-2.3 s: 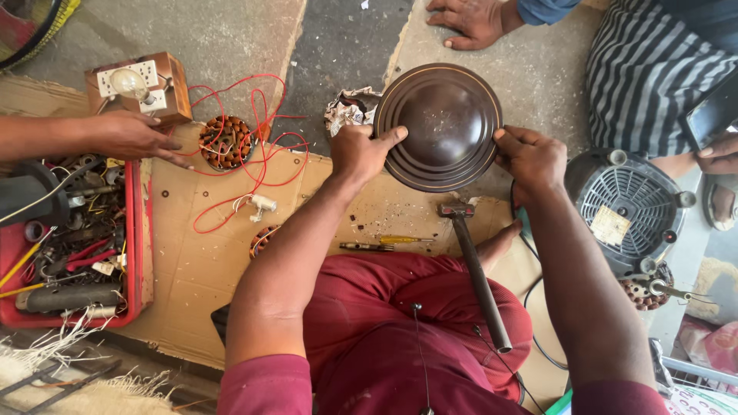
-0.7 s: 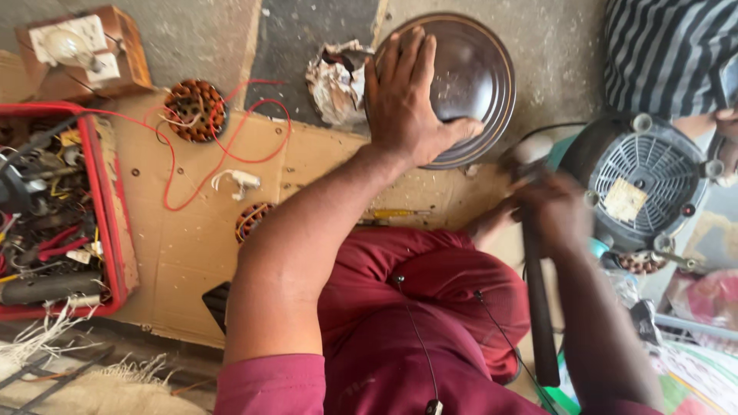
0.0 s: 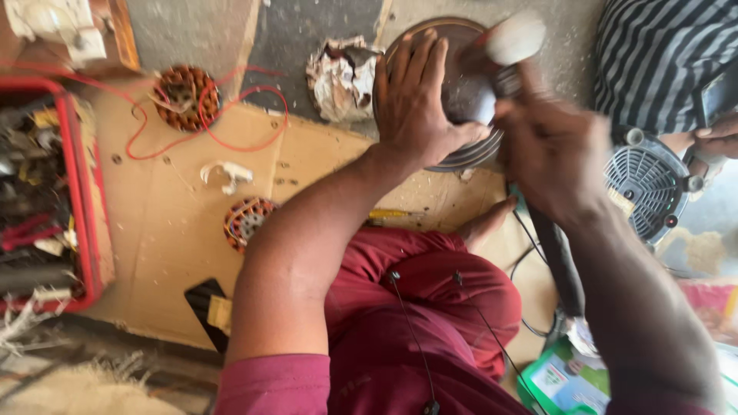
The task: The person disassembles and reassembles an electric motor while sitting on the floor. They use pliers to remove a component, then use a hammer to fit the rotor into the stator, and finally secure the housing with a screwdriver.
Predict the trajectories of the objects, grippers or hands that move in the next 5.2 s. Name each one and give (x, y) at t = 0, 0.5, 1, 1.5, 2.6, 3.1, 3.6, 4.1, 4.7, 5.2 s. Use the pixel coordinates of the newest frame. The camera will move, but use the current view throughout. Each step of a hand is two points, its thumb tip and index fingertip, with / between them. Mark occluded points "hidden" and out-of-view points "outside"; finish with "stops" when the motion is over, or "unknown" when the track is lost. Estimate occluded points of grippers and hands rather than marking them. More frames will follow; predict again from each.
dark brown round fan motor housing: (444, 95) (446, 93) (466, 102) (465, 96) (482, 214) (503, 328) (462, 324) (436, 326) (398, 273) (400, 266)
hammer with dark handle: (537, 184) (561, 211) (494, 203) (505, 142) (491, 185) stops
left hand: (480, 127)/(440, 34) (476, 129)/(434, 38) (489, 141)/(453, 46) (486, 131)/(455, 40) (440, 250)/(436, 205) (413, 322)/(440, 266) (433, 339)/(432, 295) (415, 351)/(418, 299) (390, 271)/(388, 258) (397, 263)/(391, 257)
right hand: (503, 106)/(520, 58) (574, 147)/(580, 117) (488, 178)/(495, 153) (512, 155)/(510, 145) (605, 159)/(562, 162) (673, 280)/(570, 308) (573, 220)/(515, 233) (507, 218)/(458, 240) (409, 268)/(403, 249) (412, 254)/(420, 230)

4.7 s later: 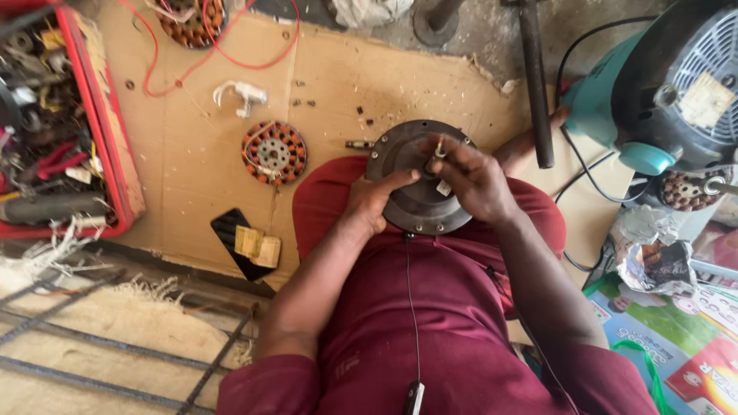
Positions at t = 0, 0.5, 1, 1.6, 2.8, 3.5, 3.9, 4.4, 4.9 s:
dark brown round fan motor housing: (423, 176) (425, 170) (428, 172) (431, 183) (425, 163) (430, 125) (434, 127) (427, 127) (421, 117)
left hand: (414, 173)/(412, 161) (422, 167)/(416, 163) (424, 169)/(418, 164) (409, 186)/(407, 162) (374, 138)/(376, 133) (389, 102)/(383, 114) (391, 109)/(381, 113) (396, 120)/(383, 113) (389, 101)/(374, 105)
right hand: (436, 168)/(430, 146) (440, 154)/(451, 126) (438, 157)/(456, 129) (494, 155)/(478, 143) (484, 143)/(477, 132) (494, 103)/(470, 110) (490, 105)/(471, 106) (491, 116)/(475, 97) (480, 109)/(458, 102)

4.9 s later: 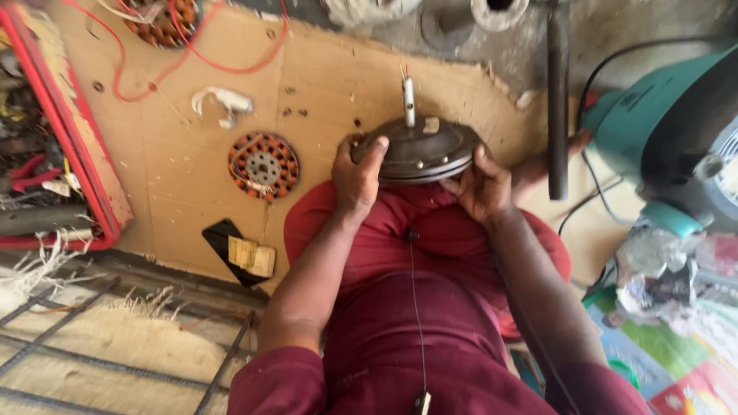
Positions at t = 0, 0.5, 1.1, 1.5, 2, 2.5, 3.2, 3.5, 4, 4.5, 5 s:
dark brown round fan motor housing: (416, 150) (418, 145) (429, 139) (434, 139) (429, 128) (410, 142) (412, 158) (414, 152) (420, 149) (424, 120) (420, 136)
left hand: (381, 138)/(366, 131) (387, 138)/(367, 127) (381, 157)/(372, 119) (392, 159)/(374, 118) (396, 125)/(374, 100) (398, 145)/(358, 122) (392, 181)/(355, 133) (395, 184)/(353, 133) (402, 167)/(361, 117) (392, 116)/(372, 112) (396, 148)/(374, 130)
right hand: (481, 147)/(458, 129) (484, 143)/(465, 115) (501, 135)/(468, 112) (507, 134)/(470, 112) (504, 125)/(459, 115) (483, 140)/(450, 135) (477, 166)/(468, 155) (475, 171)/(463, 163) (487, 161)/(476, 159) (411, 162)/(407, 151) (499, 194)/(498, 182)

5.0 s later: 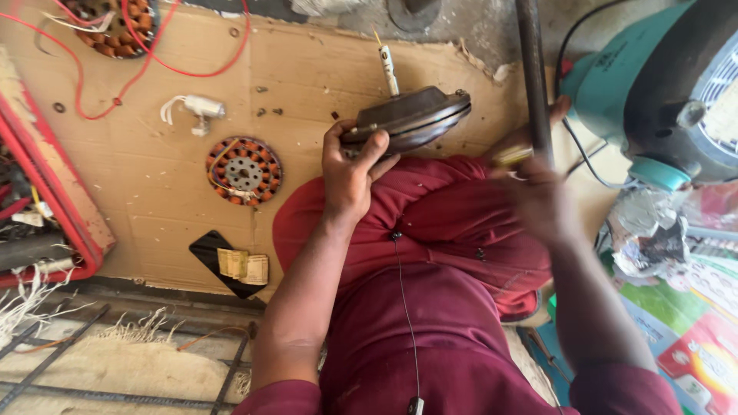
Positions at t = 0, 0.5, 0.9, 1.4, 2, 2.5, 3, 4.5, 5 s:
dark brown round fan motor housing: (406, 122) (421, 143) (425, 145) (427, 140) (438, 144) (442, 141) (440, 137) (431, 99) (426, 117)
yellow screwdriver: (510, 157) (544, 145) (500, 151) (495, 138) (489, 155) hidden hidden (514, 167) (522, 155)
left hand: (381, 138)/(359, 121) (412, 182)/(384, 141) (422, 185)/(394, 140) (429, 179)/(395, 133) (448, 186)/(414, 129) (451, 196)/(418, 145) (442, 192)/(410, 147) (459, 103)/(443, 54) (453, 109)/(434, 71)
right hand: (496, 174)/(494, 161) (525, 156)/(591, 105) (492, 161)/(505, 118) (482, 149)/(503, 103) (491, 166)/(478, 134) (494, 186)/(483, 172) (497, 171)/(504, 164) (504, 173)/(515, 167) (517, 164)/(533, 160)

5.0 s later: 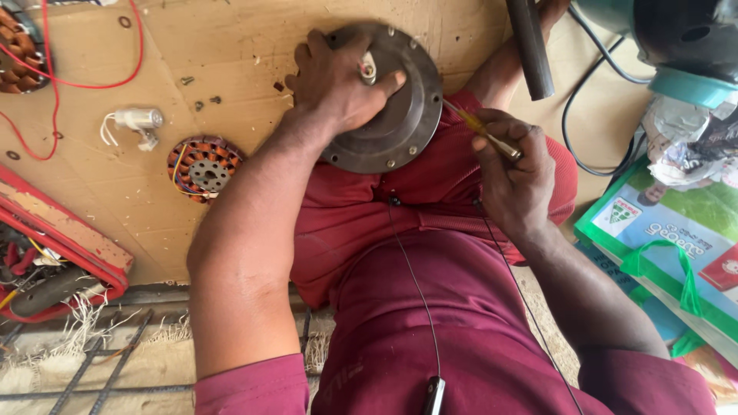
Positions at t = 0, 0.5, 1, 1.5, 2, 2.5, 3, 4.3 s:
dark brown round fan motor housing: (371, 98) (364, 106) (365, 109) (360, 110) (361, 109) (361, 111) (362, 114) (324, 78)
yellow screwdriver: (480, 128) (473, 130) (444, 129) (441, 129) (446, 81) (450, 76) (444, 56) (400, 55)
left hand: (397, 83)/(368, 38) (389, 91)/(357, 48) (389, 93)/(358, 51) (389, 91)/(355, 54) (391, 89)/(353, 45) (399, 103)/(355, 47) (401, 111)/(353, 50) (369, 84)/(293, 14)
right hand: (476, 140)/(494, 131) (467, 140)/(486, 130) (440, 134)/(451, 126) (431, 122)/(445, 114) (437, 87)/(453, 70) (439, 83)/(454, 64) (430, 71)/(447, 41) (386, 57)/(397, 40)

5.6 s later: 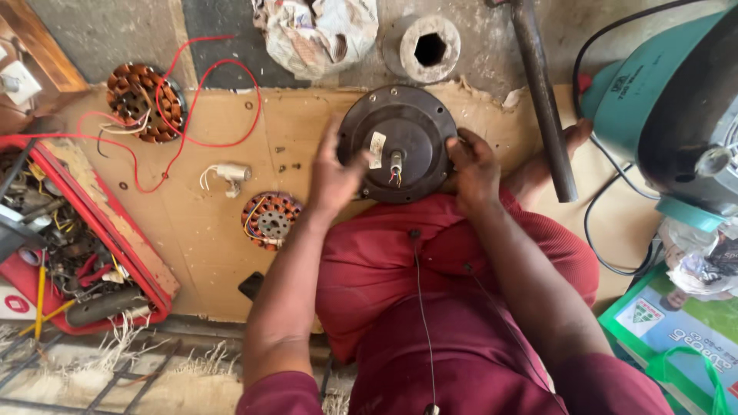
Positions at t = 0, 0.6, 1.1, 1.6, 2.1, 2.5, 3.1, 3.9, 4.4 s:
left hand: (372, 149)/(339, 110) (352, 141)/(343, 127) (349, 154)/(343, 143) (357, 120)/(354, 105) (355, 125)/(349, 111) (351, 120)/(348, 111) (351, 120)/(346, 113) (362, 128)/(348, 119) (381, 143)/(353, 128)
right hand: (452, 141)/(456, 131) (456, 152)/(456, 141) (461, 143)/(455, 132) (454, 144)/(454, 135) (454, 140)/(456, 127) (458, 148)/(461, 129) (461, 142)/(461, 128) (456, 136)/(465, 124) (409, 139)/(427, 126)

